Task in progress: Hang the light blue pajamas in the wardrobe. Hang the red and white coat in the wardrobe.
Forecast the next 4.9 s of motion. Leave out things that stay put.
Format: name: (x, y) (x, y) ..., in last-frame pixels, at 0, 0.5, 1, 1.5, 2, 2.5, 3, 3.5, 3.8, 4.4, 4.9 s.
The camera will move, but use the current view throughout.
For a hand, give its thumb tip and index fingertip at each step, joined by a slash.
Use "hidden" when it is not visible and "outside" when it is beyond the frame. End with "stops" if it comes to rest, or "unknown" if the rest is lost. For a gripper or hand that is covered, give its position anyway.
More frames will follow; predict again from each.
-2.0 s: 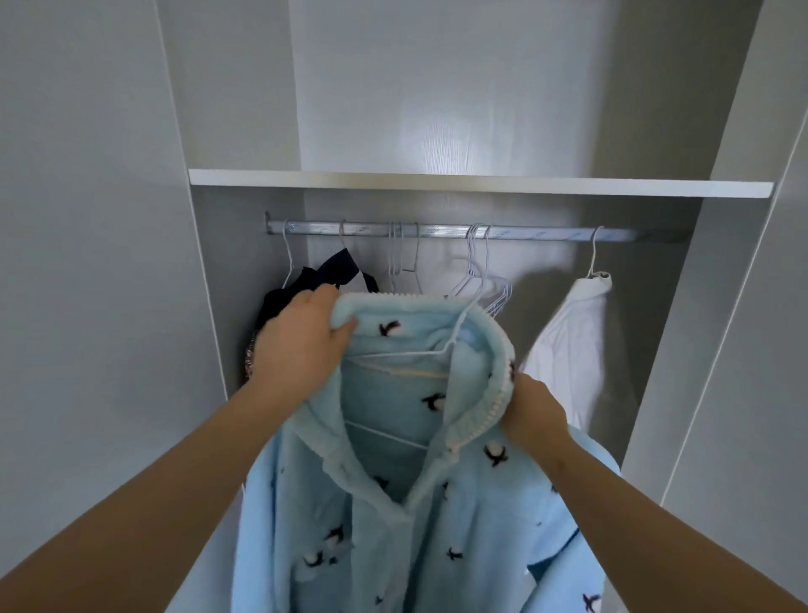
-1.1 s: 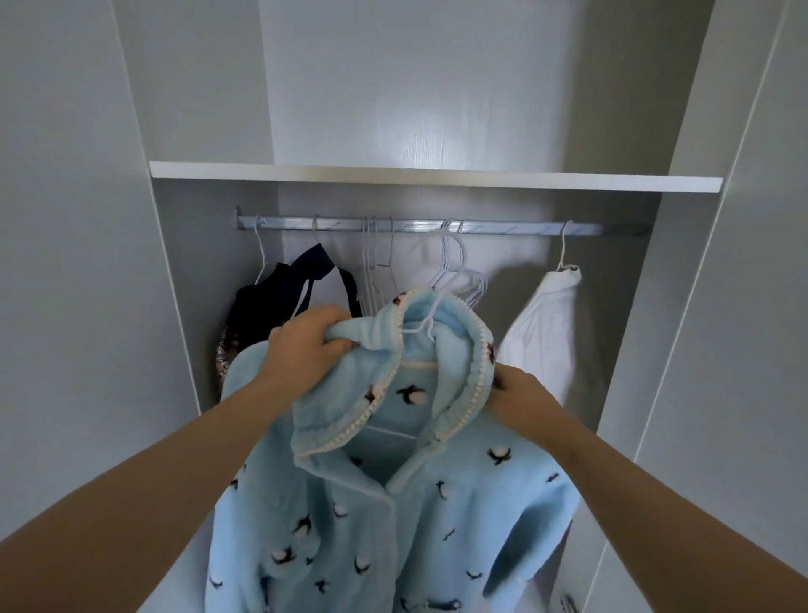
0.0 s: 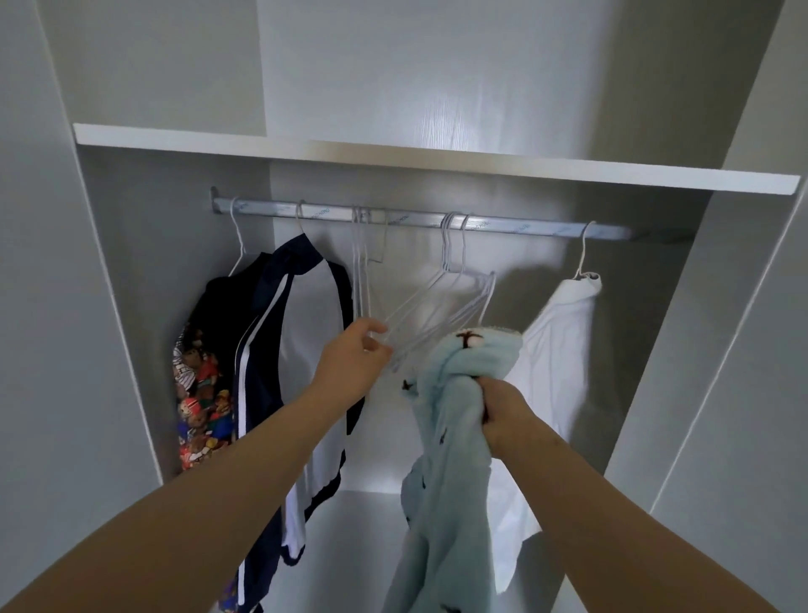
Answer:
light blue penguin pajama top: (448, 474) (456, 362) (502, 380) (513, 353) (490, 364) (466, 395) (466, 395) (466, 395) (466, 395) hidden hidden
white wire hanger: (484, 316) (524, 256) (546, 253) (546, 220) (531, 251) (523, 250) (523, 250) (523, 250) (523, 250) hidden hidden
white wire hanger: (462, 272) (462, 272) (462, 272) (462, 272) (462, 272) (462, 272) (486, 267) (506, 299) (550, 410) hidden hidden
bunch of empty white hangers: (423, 303) (409, 276) (413, 290) (421, 287) (430, 285) (427, 278) (420, 279) (412, 291) (412, 291) hidden hidden
left hand: (387, 340)/(388, 328) (425, 255)/(430, 250) (449, 255)/(455, 256) (446, 255)/(453, 256) (439, 276)/(445, 275) (424, 300)/(432, 296) (409, 300)/(416, 295) (468, 333)/(476, 325) (556, 385)/(553, 362) unknown
right hand: (457, 382)/(446, 381) (493, 296)/(489, 302) (529, 309)/(529, 315) (543, 265)/(542, 276) (525, 292)/(527, 300) (437, 302)/(453, 306) (469, 297)/(457, 301) (486, 367)/(482, 391) (553, 536)/(544, 562) unknown

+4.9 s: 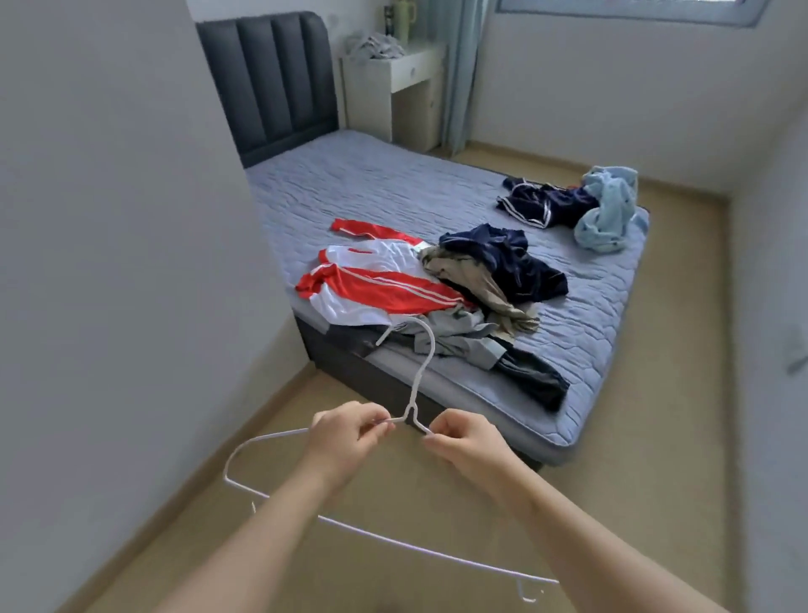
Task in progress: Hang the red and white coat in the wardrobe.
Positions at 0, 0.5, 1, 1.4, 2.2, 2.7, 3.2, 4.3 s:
white wire hanger: (412, 420) (562, 316) (511, 251) (436, 229) (401, 241) (442, 176) (435, 84) (346, 226)
red and white coat: (376, 278) (376, 278) (376, 278) (376, 278) (375, 269) (412, 241) (393, 222) (247, 375)
left hand: (401, 419)/(396, 428) (512, 316)/(515, 321) (438, 292)/(444, 290) (374, 281)/(375, 285) (346, 264)/(351, 260) (402, 184)/(414, 173) (393, 178)/(359, 165) (120, 245)/(125, 241)
right hand: (422, 439)/(429, 444) (548, 328)/(554, 338) (509, 272)/(503, 272) (440, 248)/(430, 248) (400, 262)/(395, 261) (427, 208)/(418, 205) (410, 108)/(405, 103) (181, 148)/(189, 144)

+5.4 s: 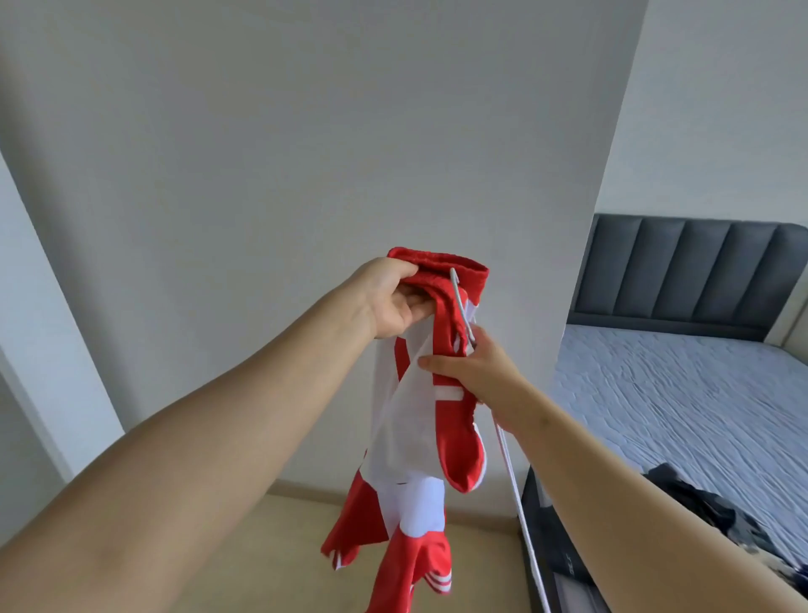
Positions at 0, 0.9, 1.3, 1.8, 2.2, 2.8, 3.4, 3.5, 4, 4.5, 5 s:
white wire hanger: (486, 386) (524, 346) (485, 363) (487, 349) (474, 354) (455, 411) (476, 385) (477, 368) (485, 394) (477, 378) (472, 368)
red and white coat: (423, 417) (423, 441) (383, 424) (413, 414) (396, 441) (393, 433) (420, 455) (405, 439) (411, 448) (401, 444) (372, 465)
left hand: (419, 275)/(435, 272) (386, 325)/(400, 330) (417, 262)/(436, 270) (367, 357)/(370, 364) (413, 281)/(431, 309) (384, 298)/(379, 303) (409, 330)/(404, 335) (355, 300)/(358, 303) (432, 381)/(425, 371) (369, 319)/(373, 309) (388, 314)/(389, 324)
right hand: (418, 356)/(438, 336) (463, 332)/(480, 345) (446, 342)/(457, 352) (453, 324)/(459, 330) (433, 352)/(432, 355) (403, 367)/(393, 353) (453, 357)/(444, 359) (437, 359)/(432, 367) (473, 325)/(464, 331) (437, 367)/(448, 369) (446, 326)/(435, 329)

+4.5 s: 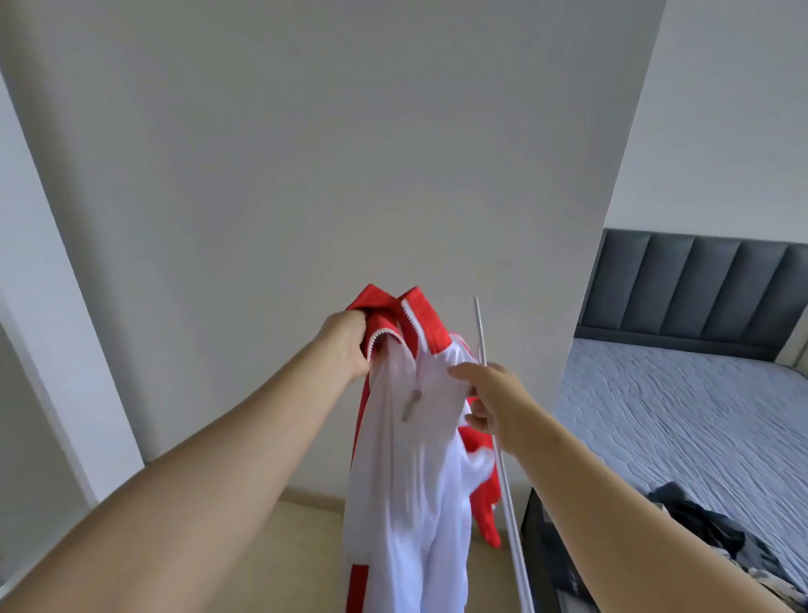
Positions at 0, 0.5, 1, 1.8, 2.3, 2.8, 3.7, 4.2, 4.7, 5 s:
white wire hanger: (487, 386) (482, 376) (503, 363) (470, 353) (452, 324) (361, 241) outside outside hidden hidden
red and white coat: (410, 449) (382, 468) (335, 469) (363, 462) (358, 470) (312, 458) (15, 584) outside outside outside
left hand: (382, 325)/(387, 316) (401, 321)/(402, 330) (310, 310)/(316, 312) (439, 315)/(450, 321) (425, 306)/(393, 327) (341, 249)/(302, 278) outside outside unknown
right hand: (448, 374)/(459, 376) (458, 334)/(446, 337) (477, 352)/(472, 364) (427, 366)/(424, 371) (453, 318)/(470, 306) (349, 404)/(336, 374) (222, 382)/(208, 372) outside/(29, 297) outside outside

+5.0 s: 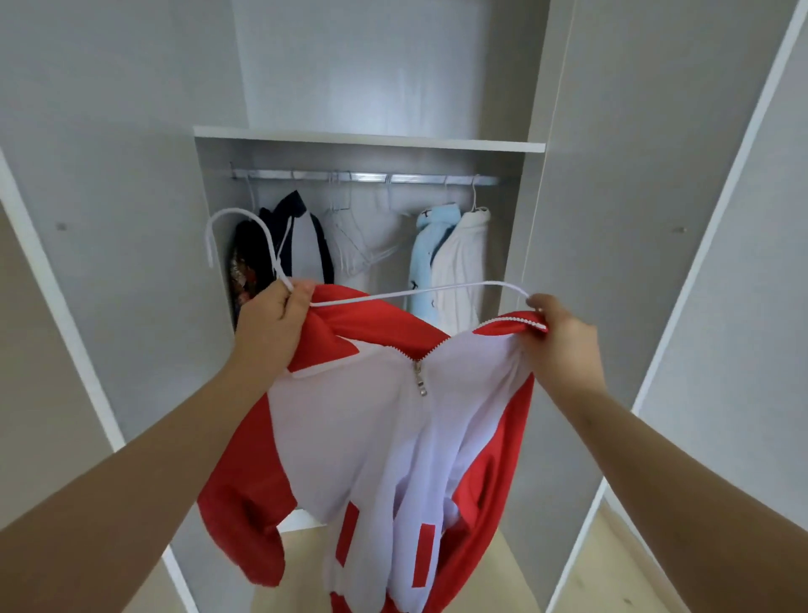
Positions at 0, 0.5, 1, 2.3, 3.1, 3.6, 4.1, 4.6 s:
white wire hanger: (293, 296) (287, 221) (299, 218) (296, 191) (339, 200) (368, 202) (372, 200) (394, 234)
red and white coat: (379, 442) (359, 356) (354, 317) (330, 279) (355, 283) (371, 286) (366, 294) (399, 311)
left hand: (304, 276)/(306, 305) (277, 208)/(282, 232) (283, 217)/(288, 233) (285, 190)/(286, 201) (344, 199)/(344, 205) (357, 214)/(358, 211) (325, 215)/(326, 217) (364, 251)/(365, 244)
right hand: (534, 327)/(524, 300) (453, 249)/(443, 233) (422, 229)/(418, 214) (380, 212)/(398, 220) (361, 216)/(366, 224) (381, 220)/(390, 209) (417, 238)/(421, 242) (422, 259)/(417, 261)

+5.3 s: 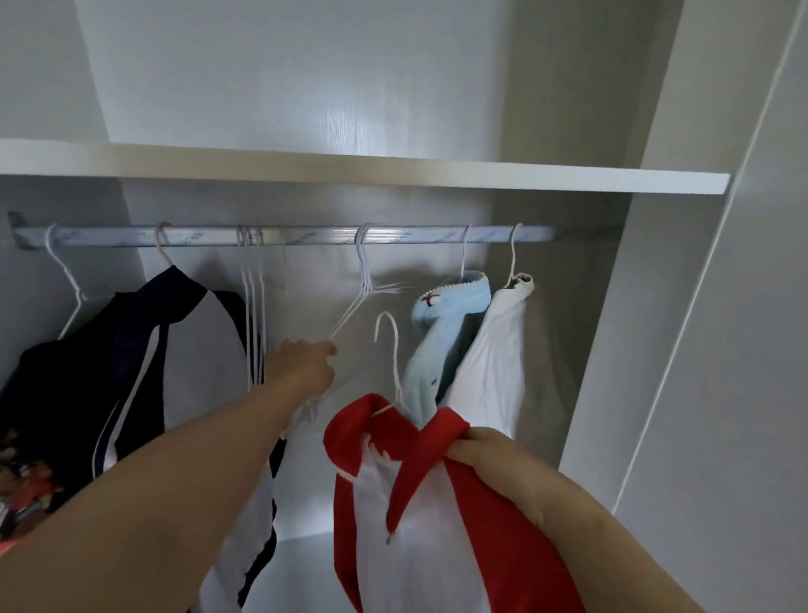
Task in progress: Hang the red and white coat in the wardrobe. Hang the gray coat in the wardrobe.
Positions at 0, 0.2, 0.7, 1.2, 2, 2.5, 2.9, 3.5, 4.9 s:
white wire hanger: (398, 399) (412, 403) (397, 295) (385, 262) (381, 288) hidden hidden hidden hidden
red and white coat: (436, 518) (423, 510) (386, 457) (380, 417) (356, 487) (356, 487) (356, 487) hidden hidden
bunch of empty white hangers: (353, 310) (342, 310) (312, 315) (312, 307) (318, 313) hidden hidden hidden hidden
left hand: (326, 364)/(334, 344) (307, 352)/(323, 339) (287, 351)/(315, 342) (306, 353)/(324, 345) (365, 368)/(373, 362) outside unknown
right hand: (436, 450)/(425, 458) (444, 410)/(439, 424) (404, 328)/(392, 327) (396, 293)/(390, 298) (414, 377)/(408, 376) outside unknown

